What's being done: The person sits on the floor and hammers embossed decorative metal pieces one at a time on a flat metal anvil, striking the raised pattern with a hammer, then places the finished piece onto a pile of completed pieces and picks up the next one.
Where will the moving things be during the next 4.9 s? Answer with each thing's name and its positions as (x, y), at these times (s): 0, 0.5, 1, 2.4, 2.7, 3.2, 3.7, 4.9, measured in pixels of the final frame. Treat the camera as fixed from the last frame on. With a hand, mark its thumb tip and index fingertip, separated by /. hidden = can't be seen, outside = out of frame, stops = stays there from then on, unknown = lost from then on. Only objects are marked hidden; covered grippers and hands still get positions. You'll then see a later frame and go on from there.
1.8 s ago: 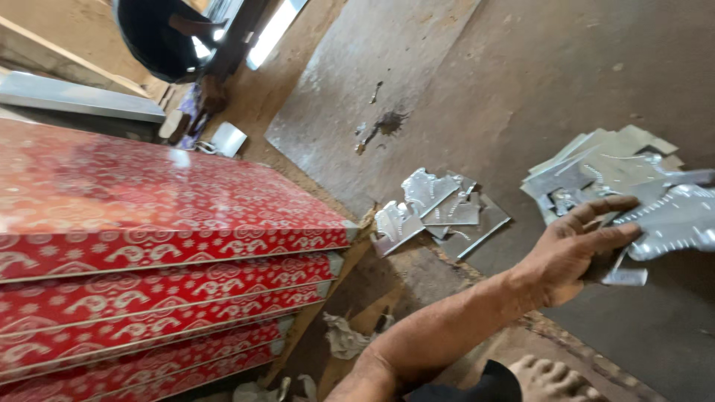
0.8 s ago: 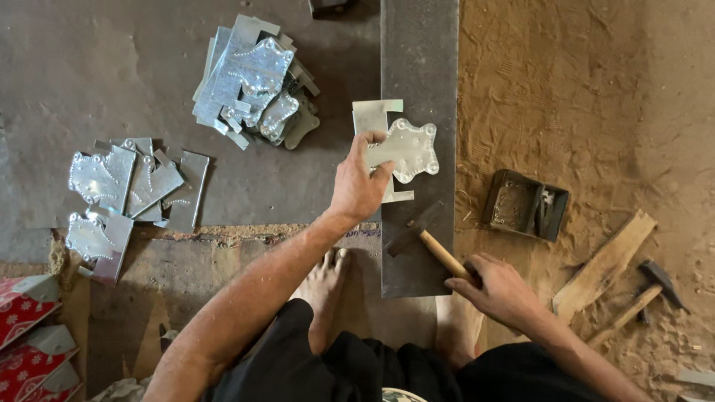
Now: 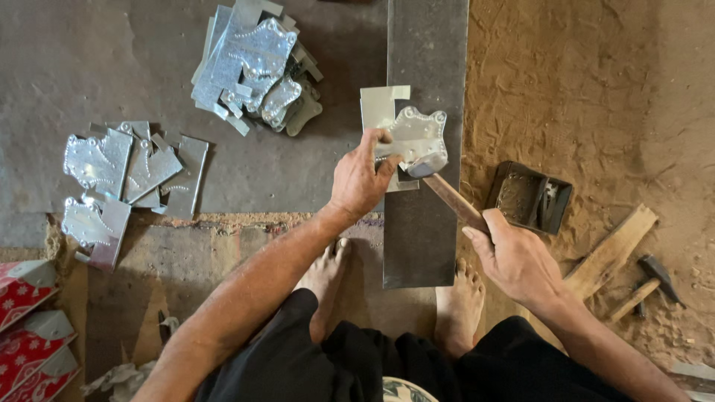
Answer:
embossed metal latch plate: (402, 137) (402, 135) (404, 135) (356, 154) (353, 151) (357, 132) (385, 132) (396, 129)
wooden-handled hammer: (455, 201) (459, 200) (454, 200) (444, 259) (444, 259) (444, 259) (444, 259) (488, 203)
left hand: (399, 157)/(383, 139) (400, 156)/(384, 142) (397, 157)/(383, 142) (351, 166)/(331, 135) (349, 159)/(327, 123) (358, 151)/(330, 112) (391, 152)/(364, 102) (397, 157)/(383, 105)
right hand: (475, 236)/(490, 236) (472, 238)/(477, 240) (472, 239)/(487, 242) (441, 161)/(448, 170) (434, 164)/(433, 166) (430, 165)/(432, 165) (453, 229)/(467, 238) (491, 228)/(503, 238)

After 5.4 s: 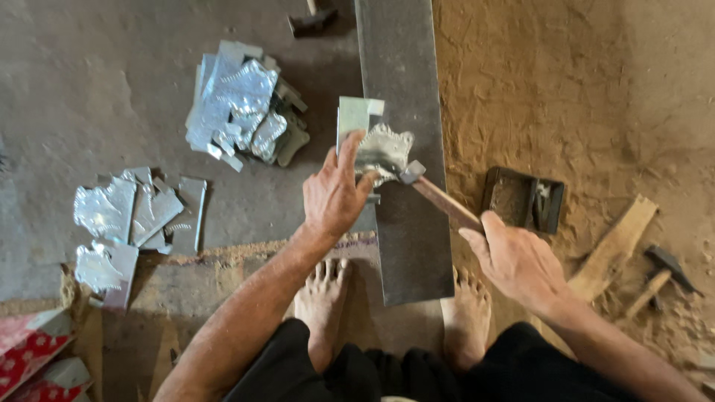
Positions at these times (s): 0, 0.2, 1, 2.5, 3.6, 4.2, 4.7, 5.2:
embossed metal latch plate: (374, 148) (371, 149) (343, 141) (355, 155) (378, 151) stops
wooden-handled hammer: (447, 204) (461, 216) (429, 258) (425, 246) (439, 268) (480, 222) (452, 209) (538, 203)
left hand: (378, 178)/(357, 133) (378, 174)/(358, 131) (338, 166)/(299, 105) (328, 177)/(334, 171) (379, 168)/(359, 156) (381, 171)/(360, 161) (381, 171)/(359, 156) (382, 169)/(359, 152)
right hand: (472, 234)/(499, 238) (474, 246)/(480, 279) (459, 271)/(464, 276) (454, 176)/(450, 173) (447, 286)/(459, 262) (481, 244)/(493, 241) (471, 237)/(486, 237) (529, 226)/(523, 231)

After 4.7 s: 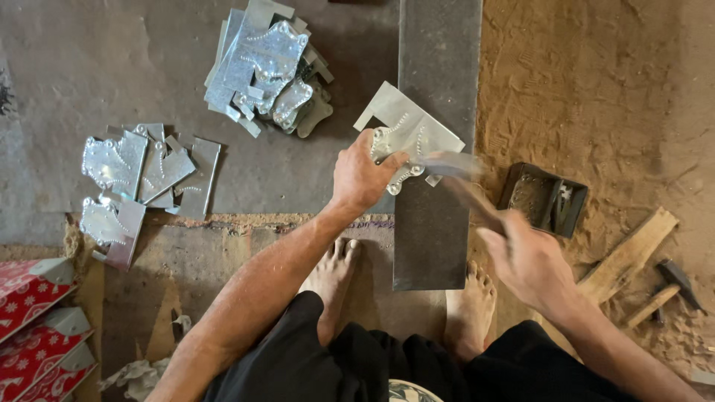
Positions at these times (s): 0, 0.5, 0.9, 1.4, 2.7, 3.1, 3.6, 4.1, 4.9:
embossed metal latch plate: (408, 136) (407, 137) (406, 139) (409, 138) (411, 117) stops
wooden-handled hammer: (475, 202) (575, 206) (473, 226) (456, 256) (456, 256) (462, 245) (482, 206) (469, 194) (464, 198)
left hand: (406, 155)/(384, 137) (408, 154)/(385, 133) (405, 155)/(381, 141) (376, 148)/(379, 169) (408, 147)/(400, 159) (408, 153)/(396, 155) (410, 155)/(396, 158) (411, 153)/(386, 161) (410, 157)/(388, 165)
right hand: (492, 233)/(506, 235) (559, 229)/(551, 233) (482, 261)/(489, 261) (514, 244)/(502, 232) (450, 207)/(459, 205) (478, 266)/(501, 268) (495, 241)/(512, 246) (488, 235)/(506, 237) (488, 234)/(507, 235)

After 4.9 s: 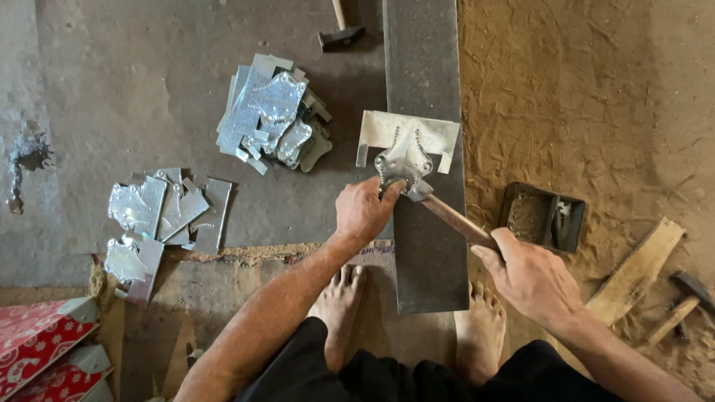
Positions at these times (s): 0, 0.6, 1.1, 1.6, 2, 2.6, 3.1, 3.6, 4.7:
embossed metal latch plate: (407, 148) (407, 148) (284, 105) (275, 99) stops
embossed metal latch plate: (133, 264) (133, 264) (133, 264) (133, 264) (124, 255) (141, 160) (390, 155) (397, 169) (399, 167)
wooden-handled hammer: (454, 220) (459, 221) (450, 262) (454, 266) (454, 266) (454, 266) (454, 266) (460, 257) (530, 264)
left hand: (403, 184)/(385, 193) (403, 185)/(391, 190) (297, 131)/(307, 155) (153, 273)/(135, 253) (143, 264)/(143, 263) (135, 171)/(149, 166) (390, 162)/(383, 150) (401, 177)/(390, 167) (399, 177)/(380, 169)
right hand: (483, 253)/(502, 254) (483, 260)/(493, 263) (485, 264)/(492, 261) (494, 242)/(479, 231) (492, 238)/(485, 237) (436, 199)/(431, 193) (447, 199)/(451, 198) (482, 285)/(509, 290) (514, 258)/(503, 257)

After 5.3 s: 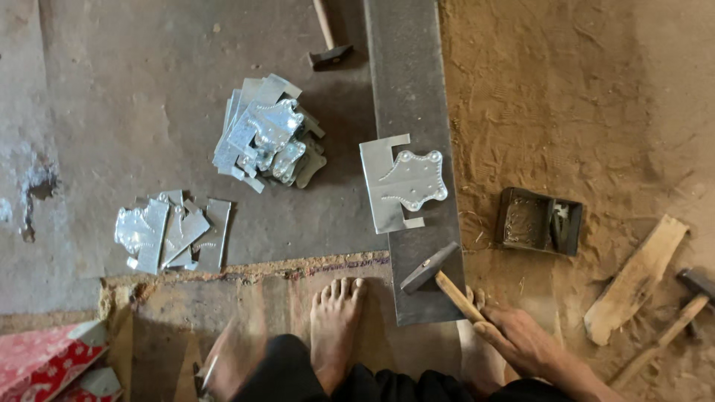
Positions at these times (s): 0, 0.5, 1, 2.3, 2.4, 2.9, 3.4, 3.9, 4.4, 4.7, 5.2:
embossed metal latch plate: (402, 182) (402, 182) (402, 182) (384, 169) (385, 169) (388, 175) (390, 172) (392, 175) (390, 169) (416, 164) (388, 166)
wooden-handled hammer: (457, 297) (459, 298) (459, 298) (459, 298) (459, 298) (480, 257) (471, 221) (485, 240) (474, 242) (444, 302) (444, 302)
left hand: (346, 303)/(356, 269) (349, 310)/(355, 282) (345, 310)/(351, 281) (396, 196)/(368, 144) (398, 197)/(370, 144) (401, 204)/(373, 150) (402, 206)/(378, 149) (401, 207)/(379, 148) (389, 204)/(376, 140) (394, 184)/(411, 139) (373, 184)/(372, 180)
right hand: (478, 319)/(483, 318) (506, 270)/(500, 290) (515, 249)/(499, 252) (461, 240)/(463, 239) (460, 282)/(478, 276) (499, 289)/(512, 297) (495, 260)/(508, 259) (490, 272)/(490, 283) (484, 273)/(487, 276) (495, 281)/(485, 279) (481, 247)/(481, 247)

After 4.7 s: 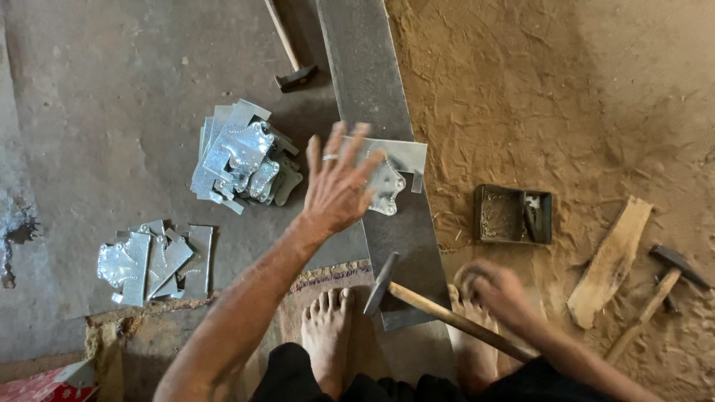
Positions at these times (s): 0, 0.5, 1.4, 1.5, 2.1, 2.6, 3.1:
embossed metal latch plate: (387, 171) (362, 176) (360, 169) (367, 174) stops
wooden-handled hammer: (426, 305) (426, 305) (426, 305) (426, 305) (447, 235) (443, 215) (458, 216)
left hand: (367, 193)/(377, 148) (348, 194)/(347, 191) (357, 181)/(356, 177) (365, 185)/(362, 178) (368, 190)/(355, 185) stops
right hand: (476, 277)/(467, 276) (457, 245)/(458, 245) (417, 210)/(413, 210) (429, 244)/(434, 244) (475, 274)/(484, 285) (468, 249)/(484, 254) (473, 261)/(476, 267)

